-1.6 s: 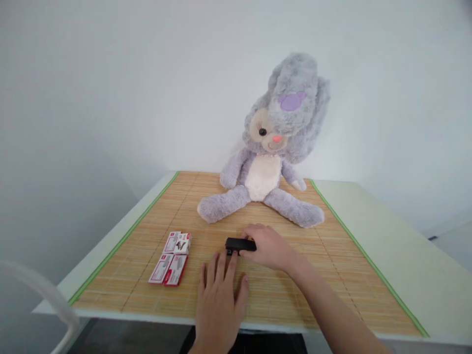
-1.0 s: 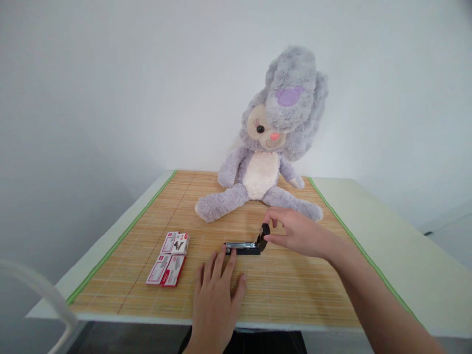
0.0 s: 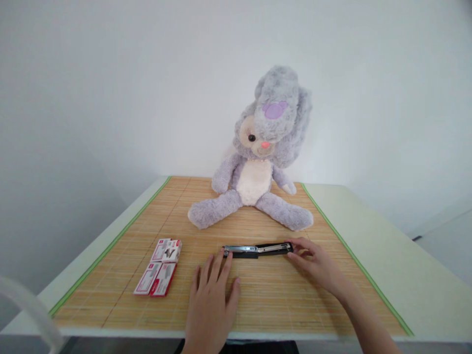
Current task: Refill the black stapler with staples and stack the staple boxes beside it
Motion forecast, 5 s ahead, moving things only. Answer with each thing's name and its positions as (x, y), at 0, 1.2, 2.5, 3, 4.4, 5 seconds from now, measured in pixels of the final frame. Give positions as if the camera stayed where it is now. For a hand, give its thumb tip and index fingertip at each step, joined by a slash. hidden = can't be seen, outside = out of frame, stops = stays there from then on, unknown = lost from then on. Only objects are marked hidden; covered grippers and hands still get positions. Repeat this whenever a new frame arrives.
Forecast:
red and white staple box: (163, 279) (219, 279) (255, 285) (257, 284) (244, 285) (249, 284)
left hand: (232, 279)/(233, 252) (214, 291)/(225, 274) (244, 298)/(246, 278) (238, 295)/(242, 279) stops
right hand: (290, 252)/(285, 242) (268, 291)/(260, 278) (266, 278)/(269, 296) (273, 277)/(276, 283) (250, 284)/(247, 285) (261, 281)/(260, 284)

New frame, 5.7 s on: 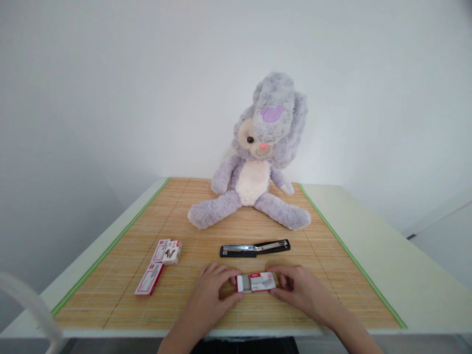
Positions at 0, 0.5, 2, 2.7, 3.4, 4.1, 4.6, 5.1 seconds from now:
black stapler: (254, 249) (254, 249) (257, 260) (257, 260) (257, 261) (265, 259) (261, 260) (252, 260)
left hand: (241, 295)/(244, 277) (241, 297)/(246, 278) (230, 272)/(233, 260) stops
right hand: (273, 290)/(268, 281) (262, 293)/(260, 291) (252, 260)/(248, 261) (256, 262)/(254, 259) (254, 267)/(252, 264) (293, 255)/(288, 246) (276, 250)/(276, 247) (259, 255)/(265, 253)

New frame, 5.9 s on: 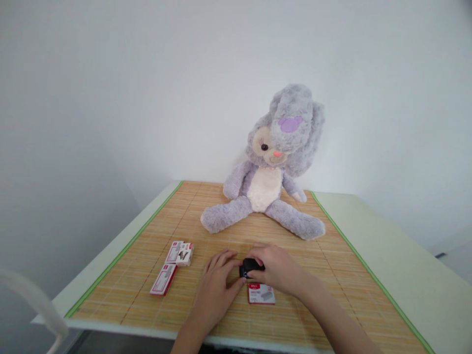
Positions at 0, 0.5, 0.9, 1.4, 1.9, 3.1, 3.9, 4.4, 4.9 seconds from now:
black stapler: (254, 266) (268, 268) (271, 265) (279, 271) (274, 279) stops
red and white staple box: (261, 294) (261, 294) (258, 293) (246, 288) (260, 287) (262, 290) (262, 290) (262, 290) hidden
white staple box with red border: (174, 253) (174, 253) (174, 253) (174, 253) (174, 253) (174, 253) (196, 244) (257, 277) (262, 286)
left hand: (241, 279)/(245, 265) (241, 275)/(245, 263) (257, 306)/(264, 283) (255, 303)/(252, 272) (268, 311)/(262, 279) (208, 261)/(207, 249) (204, 242)/(195, 234) (261, 275)/(257, 272) (262, 277)/(262, 277)
right hand: (253, 275)/(251, 268) (279, 278)/(280, 277) (280, 274)/(279, 270) (276, 288)/(279, 274) (279, 310)/(273, 280) (279, 310)/(279, 276) (279, 308)/(279, 275) (278, 311)/(277, 278) (279, 310)/(275, 280)

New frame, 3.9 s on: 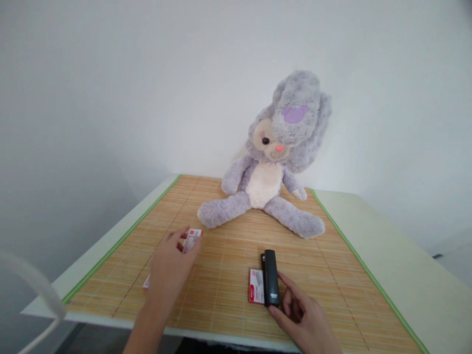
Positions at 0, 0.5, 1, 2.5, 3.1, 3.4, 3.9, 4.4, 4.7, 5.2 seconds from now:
white staple box with red border: (192, 240) (254, 275) (258, 284) (259, 287) (259, 287) (259, 287) hidden hidden hidden hidden
white staple box with red border: (147, 282) (147, 282) (147, 282) (164, 273) (213, 273) (250, 279) (256, 284) stops
small white box with black picture: (183, 253) (183, 253) (183, 253) (183, 253) (183, 253) (183, 253) (183, 253) (183, 253) (183, 253) (197, 249)
left hand: (200, 238)/(191, 230) (257, 273)/(253, 269) (258, 275)/(258, 275) (184, 270)/(181, 254) (217, 278)/(211, 257) (256, 288)/(251, 262) (255, 281)/(253, 265) (259, 281)/(257, 266) (231, 266)/(230, 257) (197, 246)/(190, 244)

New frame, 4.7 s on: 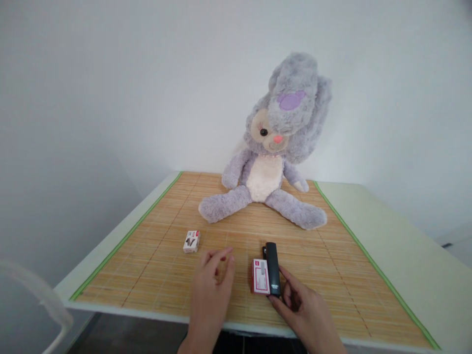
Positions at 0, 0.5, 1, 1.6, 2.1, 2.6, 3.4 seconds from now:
black stapler: (272, 268) (272, 268) (272, 269) (272, 268) (271, 269) (275, 269) (338, 266)
white staple box with red border: (260, 276) (260, 276) (260, 276) (260, 276) (260, 276) (288, 274) (329, 271)
small white box with black picture: (192, 241) (195, 242) (246, 247) (258, 249) (258, 250) (282, 250) (316, 250)
left hand: (232, 258)/(231, 250) (199, 240)/(193, 238) (244, 245)/(244, 244) (253, 248)/(256, 247) (250, 257)/(250, 247) unknown
right hand: (275, 297)/(276, 267) (274, 297)/(276, 268) (274, 297)/(274, 268) (272, 295)/(274, 268) (270, 296)/(274, 265) (277, 297)/(274, 278) (346, 297)/(342, 295)

